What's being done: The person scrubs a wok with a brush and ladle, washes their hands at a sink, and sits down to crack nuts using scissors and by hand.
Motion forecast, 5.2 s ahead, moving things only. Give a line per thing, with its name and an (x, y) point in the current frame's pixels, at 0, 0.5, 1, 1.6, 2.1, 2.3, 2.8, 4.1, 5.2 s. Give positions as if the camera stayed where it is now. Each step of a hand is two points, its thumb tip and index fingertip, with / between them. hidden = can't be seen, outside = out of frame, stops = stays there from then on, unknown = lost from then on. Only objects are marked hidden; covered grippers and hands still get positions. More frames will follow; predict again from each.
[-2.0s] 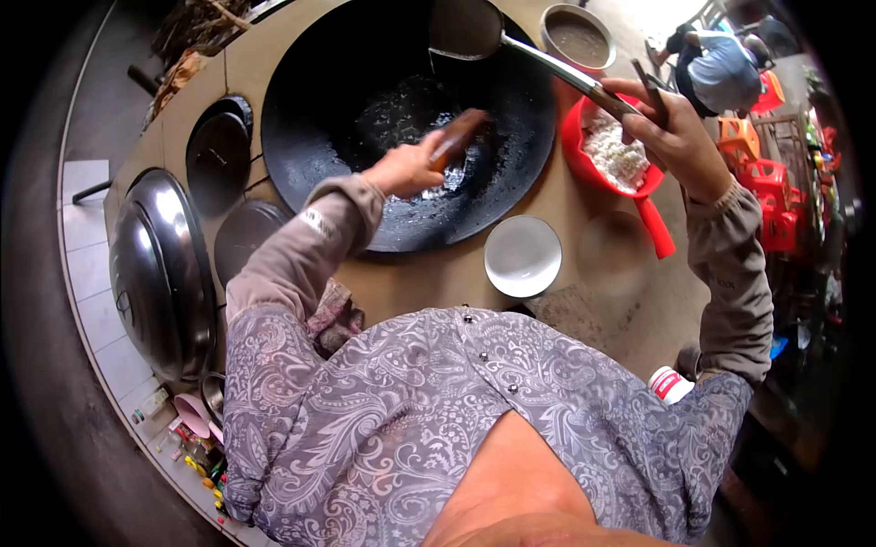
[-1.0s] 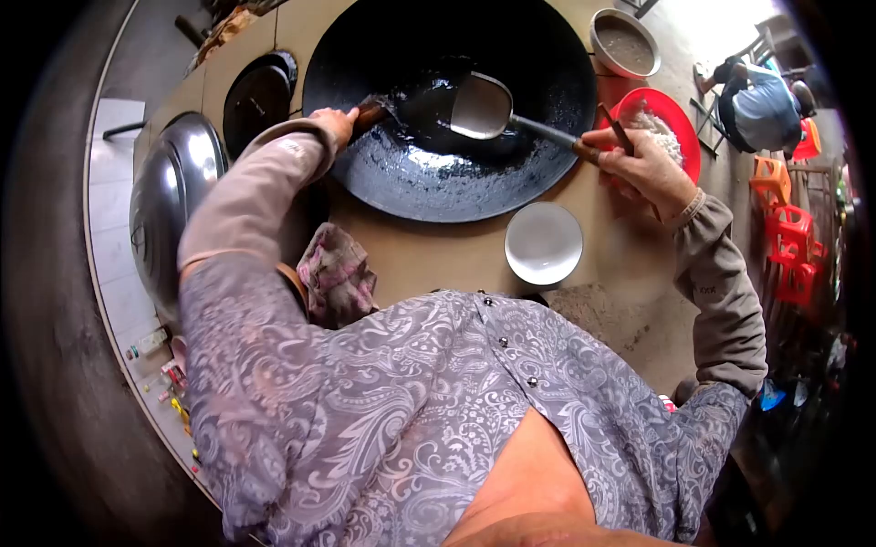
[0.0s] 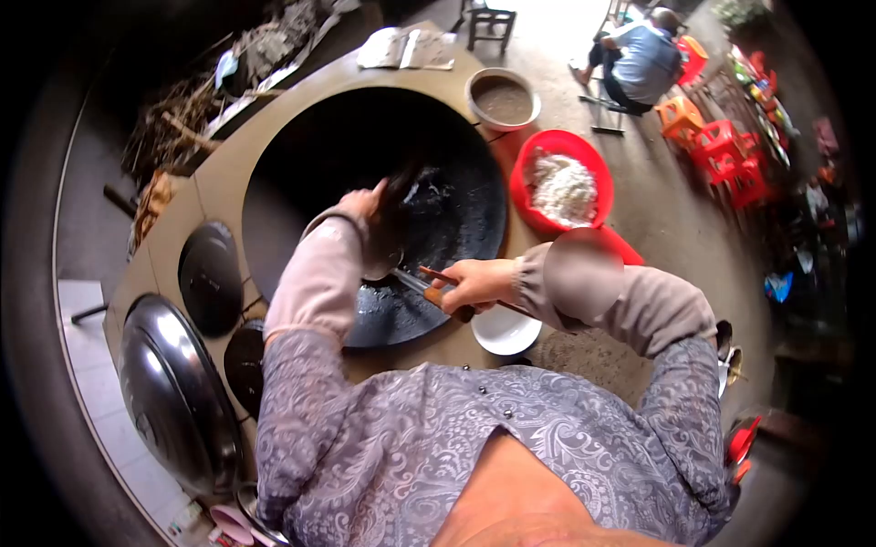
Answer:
bamboo wok brush: (394, 189) (396, 322) (384, 266) (331, 324) (319, 365) (324, 368) (358, 390) hidden hidden
metal spatula with wooden handle: (407, 279) (447, 201) (447, 184) (383, 274) (378, 285) (378, 285) (378, 285) (378, 285) hidden
pair of brown chopsticks: (449, 280) (475, 186) (488, 170) (401, 287) (557, 371) (626, 382) (649, 236) (697, 332) (765, 309)
left hand: (372, 214)/(383, 179) (371, 358)/(390, 308) (372, 296)/(368, 264) (330, 351)/(315, 326) (336, 401)/(303, 390) (343, 399)/(314, 397) (389, 400)/(345, 401) (713, 245)/(704, 238) (724, 231)/(720, 231)
right hand: (443, 311)/(439, 304) (494, 218)/(490, 211) (500, 217)/(495, 214) (394, 345)/(408, 346) (582, 431)/(570, 420) (633, 398)/(625, 395) (633, 263)/(638, 251) (718, 322)/(717, 324) (788, 306)/(787, 303)

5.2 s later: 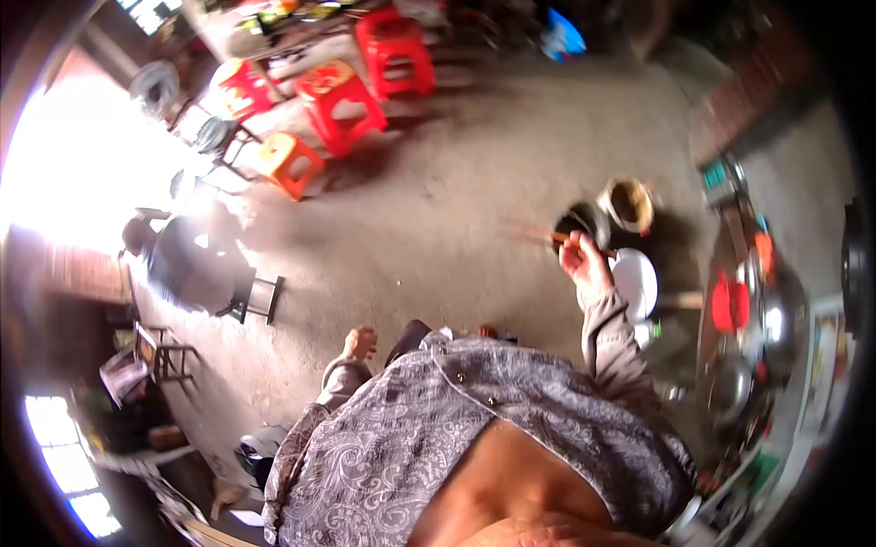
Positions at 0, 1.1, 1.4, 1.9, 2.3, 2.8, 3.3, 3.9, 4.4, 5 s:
pair of brown chopsticks: (564, 239) (370, 56) (329, 45) (315, 41) (324, 36) (324, 36) hidden hidden hidden hidden
left hand: (371, 334)/(374, 330) (283, 243)/(287, 248) (289, 194)/(290, 200) (280, 146)/(280, 156) (288, 153)/(289, 163) (212, 187)/(211, 172) (273, 262)/(272, 276) (409, 259)/(410, 258) (528, 325)/(527, 323) (618, 437)/(615, 435)
right hand: (584, 237)/(575, 236) (342, 38)/(345, 38) (312, 30)/(315, 29) (302, 33)/(302, 32) (285, 28)/(284, 24) (282, 86)/(282, 86) (273, 142)/(275, 143) (241, 319)/(244, 318) (350, 414)/(350, 408) (491, 541)/(485, 537)

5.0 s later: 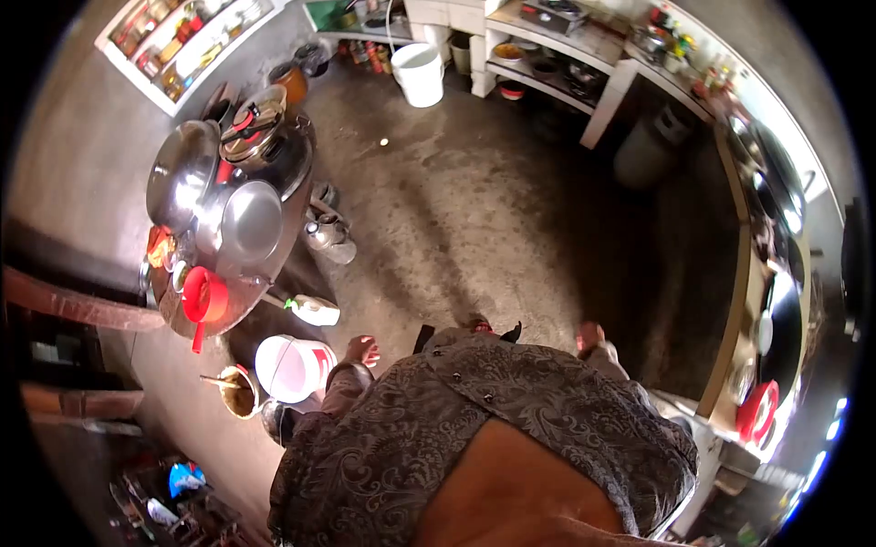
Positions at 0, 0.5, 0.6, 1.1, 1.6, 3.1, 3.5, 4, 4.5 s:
left hand: (372, 339)/(374, 339) (353, 229)/(354, 232) (357, 187)/(359, 190) (416, 17)/(419, 22) outside outside outside outside (520, 48)/(523, 48)
right hand: (573, 325)/(574, 331) (535, 168)/(531, 178) (531, 169)/(533, 177) (520, 47)/(520, 53) outside outside outside (481, 0)/(493, 3) (415, 151)/(412, 166)

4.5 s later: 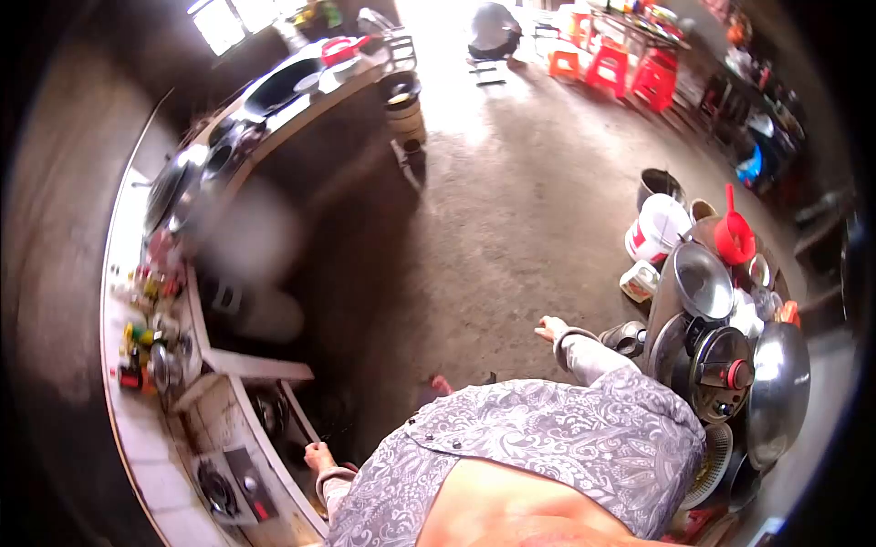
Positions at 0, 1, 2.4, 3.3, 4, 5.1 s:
left hand: (322, 443)/(317, 444) (489, 124)/(487, 129) (516, 49)/(513, 54) (527, 12)/(526, 11) (539, 18)/(538, 20) outside
right hand: (533, 333)/(540, 324) (599, 227)/(600, 235) (617, 82)/(618, 84) (599, 36)/(600, 39) (603, 35)/(604, 37) (578, 7)/(579, 9)

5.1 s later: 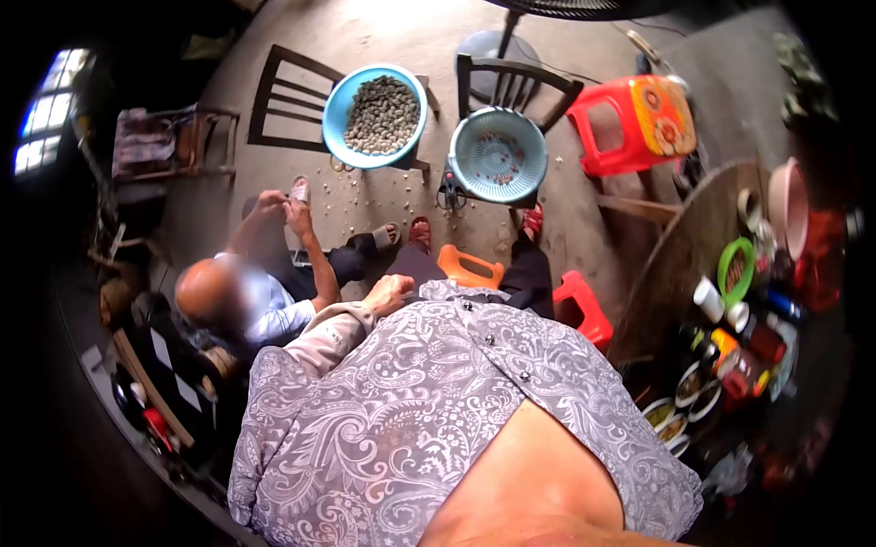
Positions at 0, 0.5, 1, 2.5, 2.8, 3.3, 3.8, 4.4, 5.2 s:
black-handled scissors: (450, 191) (450, 191) (454, 191) (429, 201) (430, 194) (429, 190) (430, 219) (479, 255) (479, 251)
small nut: hidden hidden hidden hidden hidden hidden (481, 225) (493, 249) (493, 240)
left hand: (409, 294)/(413, 287) (449, 227)/(449, 222) (458, 192)/(452, 177) (431, 201)/(432, 196) (428, 191)/(429, 186) (427, 189)/(431, 184) (438, 225)/(441, 219) (472, 270)/(475, 255) (476, 264)/(478, 249)
right hand: (552, 342)/(553, 343) (502, 246)/(500, 244) (485, 224)/(484, 220) (432, 182)/(432, 181) (395, 119)/(396, 119) (390, 116)/(390, 112) (485, 224)/(482, 220) (500, 250)/(496, 244) (496, 242)/(494, 238)

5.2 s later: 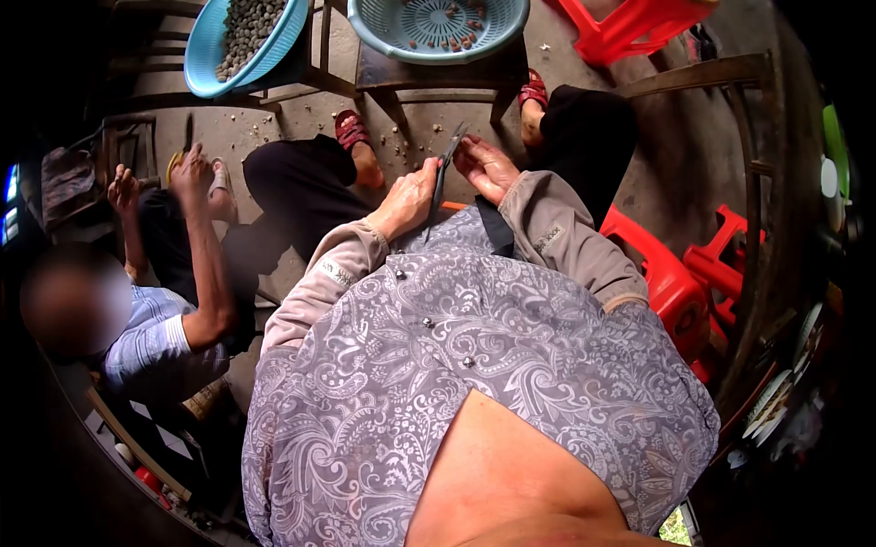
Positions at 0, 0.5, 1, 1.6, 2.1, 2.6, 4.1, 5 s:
black-handled scissors: (442, 170) (439, 181) (434, 168) (440, 167) (440, 176) (419, 175) (349, 103) (384, 76)
left hand: (437, 190)/(435, 160) (436, 194)/(433, 181) (424, 185)/(421, 157) (429, 185)/(427, 163) (436, 192)/(436, 176) (418, 187)/(414, 174) (363, 110)/(340, 99) (418, 108)/(419, 109)

